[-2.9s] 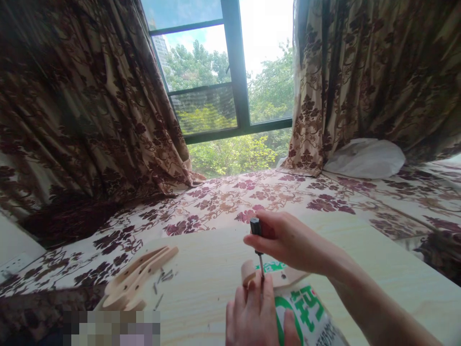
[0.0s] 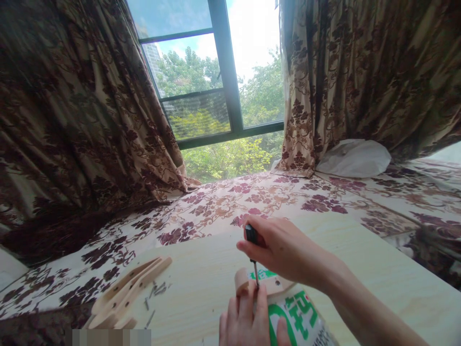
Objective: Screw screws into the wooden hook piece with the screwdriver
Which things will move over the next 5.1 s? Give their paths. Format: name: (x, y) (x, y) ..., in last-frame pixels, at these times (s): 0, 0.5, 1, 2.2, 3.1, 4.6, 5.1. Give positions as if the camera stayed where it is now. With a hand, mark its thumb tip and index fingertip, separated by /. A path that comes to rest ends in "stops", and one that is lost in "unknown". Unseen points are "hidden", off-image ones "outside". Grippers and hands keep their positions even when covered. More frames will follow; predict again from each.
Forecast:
right hand: (243, 244)/(253, 243) (244, 251)/(253, 251) (242, 256)/(247, 256) (242, 254)/(246, 254) (246, 247)/(246, 247) (243, 242)/(247, 243) (242, 250)/(243, 247)

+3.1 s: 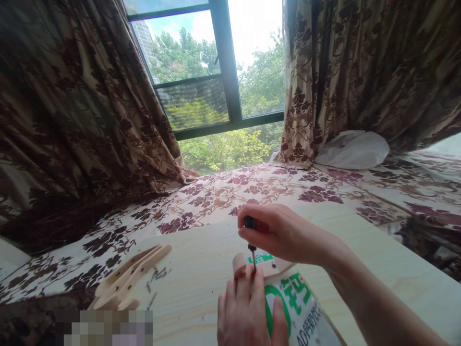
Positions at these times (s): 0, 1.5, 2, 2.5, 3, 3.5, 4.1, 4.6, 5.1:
left hand: (265, 296)/(258, 268) (267, 297)/(258, 269) (267, 296)/(259, 269) (267, 297)/(259, 269) (268, 298)/(260, 270) (243, 279)/(235, 250) (265, 275)/(259, 275) (262, 272)/(259, 276) (261, 273)/(257, 279)
right hand: (243, 233)/(242, 234) (240, 229)/(244, 229) (239, 236)/(240, 234) (242, 238)/(239, 239) (240, 233)/(243, 235) (240, 232)/(244, 234) (238, 228)/(244, 232) (242, 231)/(254, 235) (241, 237)/(251, 239)

